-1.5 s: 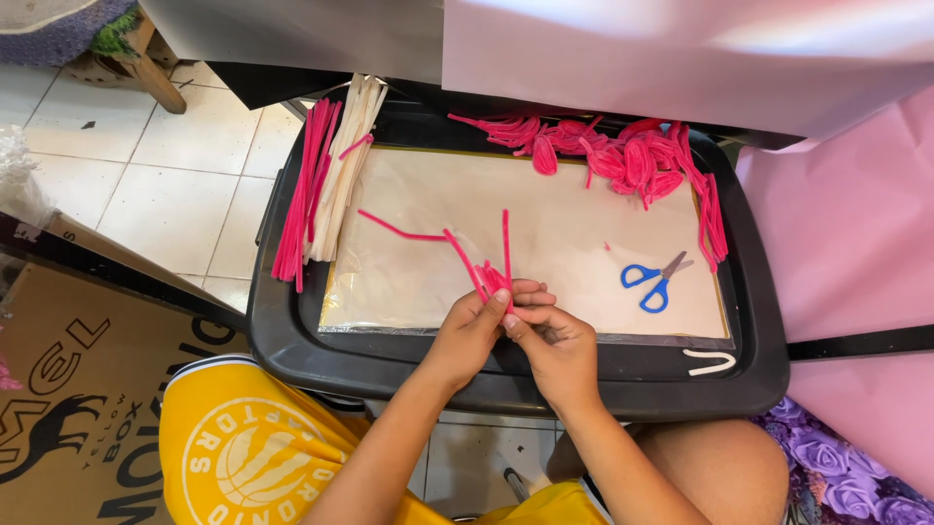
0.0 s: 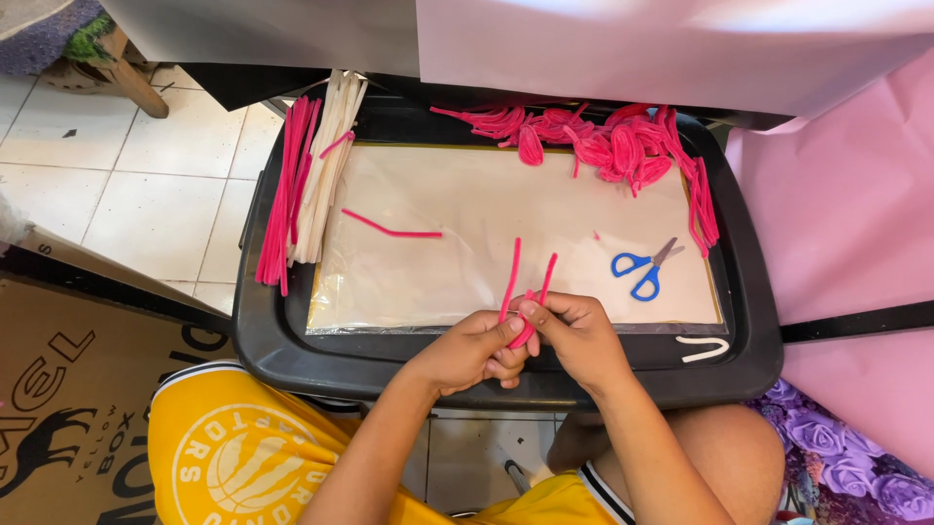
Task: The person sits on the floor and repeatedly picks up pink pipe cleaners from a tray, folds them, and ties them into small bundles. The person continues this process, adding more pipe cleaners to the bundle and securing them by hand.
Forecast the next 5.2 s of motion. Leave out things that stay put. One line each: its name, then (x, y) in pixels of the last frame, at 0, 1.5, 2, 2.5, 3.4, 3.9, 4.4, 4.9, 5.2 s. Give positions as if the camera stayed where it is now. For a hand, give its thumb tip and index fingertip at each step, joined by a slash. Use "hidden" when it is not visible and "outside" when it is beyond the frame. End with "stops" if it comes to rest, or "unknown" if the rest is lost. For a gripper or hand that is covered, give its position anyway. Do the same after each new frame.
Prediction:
folded pink pipe cleaner bundle: (522, 321) (515, 302) (516, 305) (519, 310) (523, 312) (526, 321) (524, 311) stops
left hand: (523, 318)/(515, 350) (514, 311)/(518, 336) (523, 311)/(544, 336) (528, 334)/(551, 346) (522, 317)/(536, 341) (522, 318)/(541, 349) (525, 318)/(519, 344) (520, 317)/(517, 338) (522, 320)/(524, 350)
right hand: (524, 299)/(517, 324) (516, 305)/(508, 312) (513, 304)/(512, 326) (521, 306)/(518, 328) (508, 307)/(503, 324) (517, 316)/(510, 323) (522, 311)/(516, 306) (535, 329)/(536, 312) (523, 323)/(520, 319)

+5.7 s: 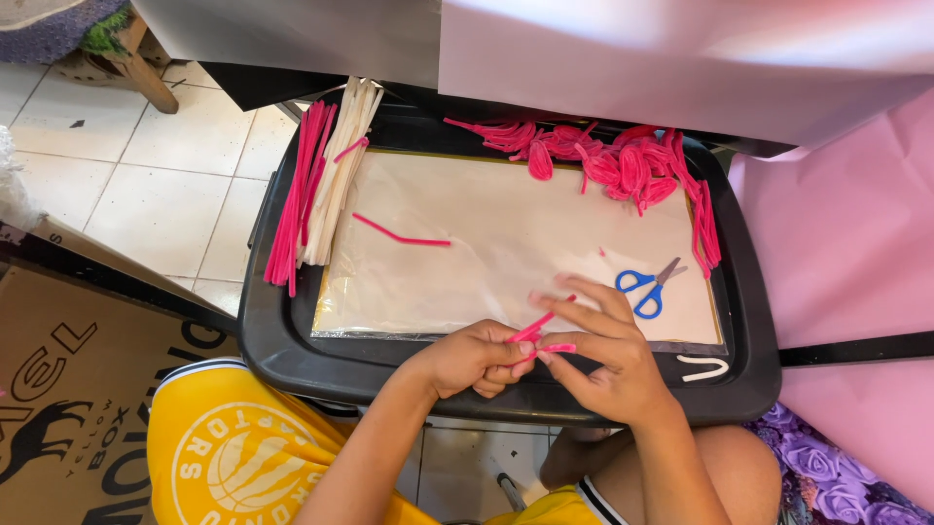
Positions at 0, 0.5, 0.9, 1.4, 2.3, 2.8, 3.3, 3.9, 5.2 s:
folded pink pipe cleaner bundle: (527, 340) (529, 341) (528, 353) (537, 351) (529, 321) (537, 350) (538, 353) (535, 360) (518, 335)
left hand: (533, 345)/(518, 374) (537, 349)/(532, 376) (540, 368)/(543, 392) (534, 348)/(532, 376) (524, 329)/(522, 359) (534, 351)/(517, 367) (536, 352)/(519, 383) (528, 354)/(509, 382) (528, 341)/(518, 371)
right hand: (536, 347)/(535, 347) (540, 347)/(540, 349) (542, 357)/(537, 359) (542, 353)/(538, 357) (537, 326)/(536, 317) (550, 345)/(548, 357) (548, 360)/(539, 349) (535, 360)/(534, 360) (541, 339)/(524, 338)

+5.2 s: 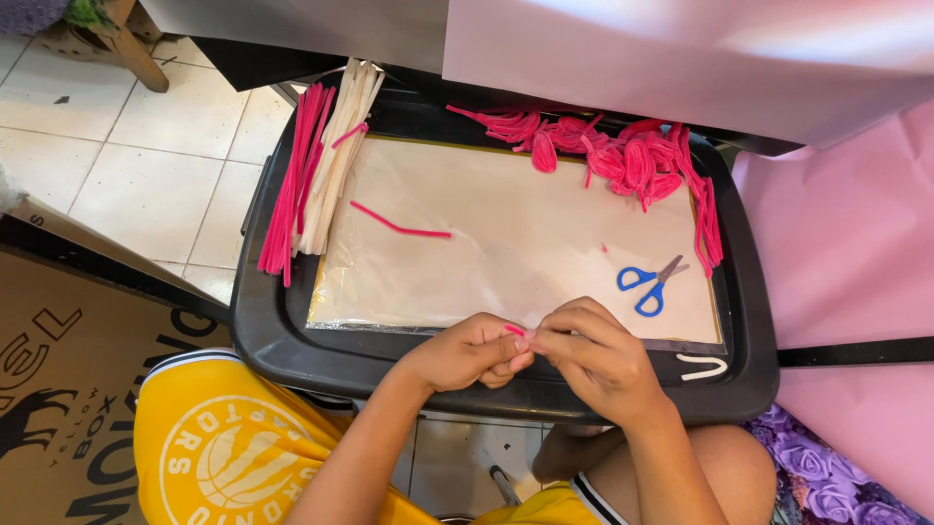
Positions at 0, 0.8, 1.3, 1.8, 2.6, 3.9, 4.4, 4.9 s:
folded pink pipe cleaner bundle: (518, 334) (517, 340) (528, 352) (525, 331) (519, 280) (510, 231) (500, 233) (516, 254)
left hand: (528, 340)/(517, 370) (527, 360)/(502, 383) (531, 358)/(507, 382) (521, 338)/(508, 362) (518, 281)/(509, 314) (512, 237)/(498, 254) (498, 242)/(498, 267) (507, 253)/(495, 269)
right hand: (542, 339)/(526, 338) (541, 365)/(526, 351) (540, 354)/(539, 353) (538, 347)/(522, 342) (507, 294)/(509, 277) (519, 234)/(523, 224) (513, 237)/(500, 232) (521, 262)/(518, 261)

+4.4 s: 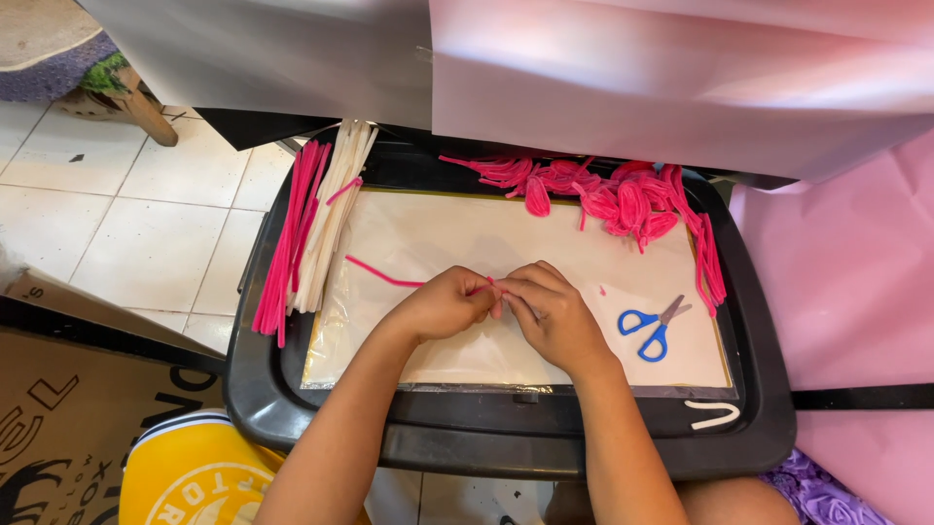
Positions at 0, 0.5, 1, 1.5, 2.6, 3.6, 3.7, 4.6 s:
folded pink pipe cleaner bundle: (493, 286) (511, 303) (504, 310) (503, 297) (502, 291) (514, 286) (519, 283) (511, 292)
left hand: (492, 293)/(493, 319) (502, 304)/(491, 319) (494, 314)/(489, 339) (499, 307)/(495, 327) (493, 299)/(489, 317) (511, 283)/(516, 279) (510, 283)/(514, 279) (526, 297)/(530, 302)
right hand: (506, 290)/(492, 286) (516, 313)/(513, 311) (502, 322)/(506, 325) (511, 302)/(527, 304) (514, 299)/(509, 300) (518, 270)/(519, 289) (523, 271)/(521, 285) (526, 275)/(513, 268)

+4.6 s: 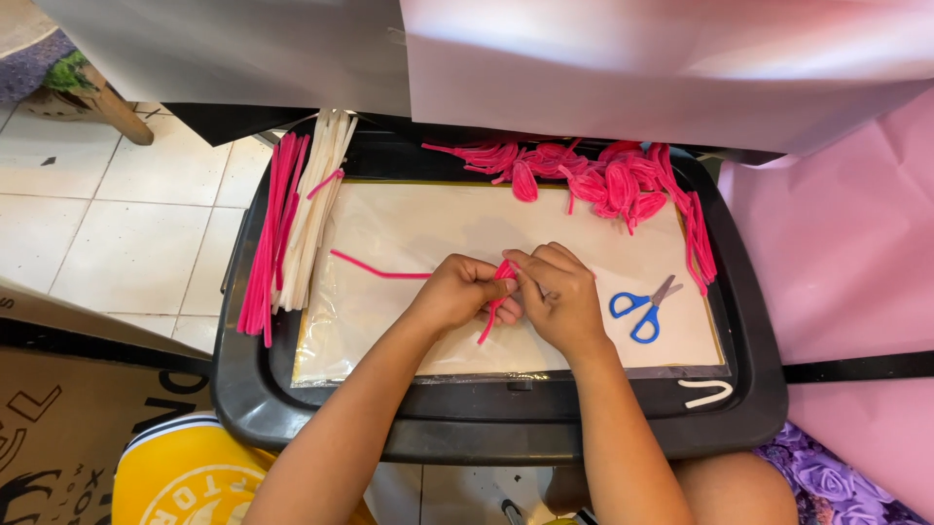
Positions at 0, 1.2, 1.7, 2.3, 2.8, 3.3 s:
folded pink pipe cleaner bundle: (502, 281) (519, 270) (502, 270) (505, 270) (502, 266) (510, 273)
left hand: (517, 286)/(522, 290) (514, 285)/(525, 293) (501, 284)/(505, 294) (498, 286)/(507, 296) (502, 275)/(510, 286) (508, 289)/(518, 298)
right hand: (517, 263)/(503, 257) (511, 268)/(507, 261) (501, 269)/(502, 284) (505, 266)/(501, 277) (519, 258)/(508, 263) (514, 262)/(505, 259)

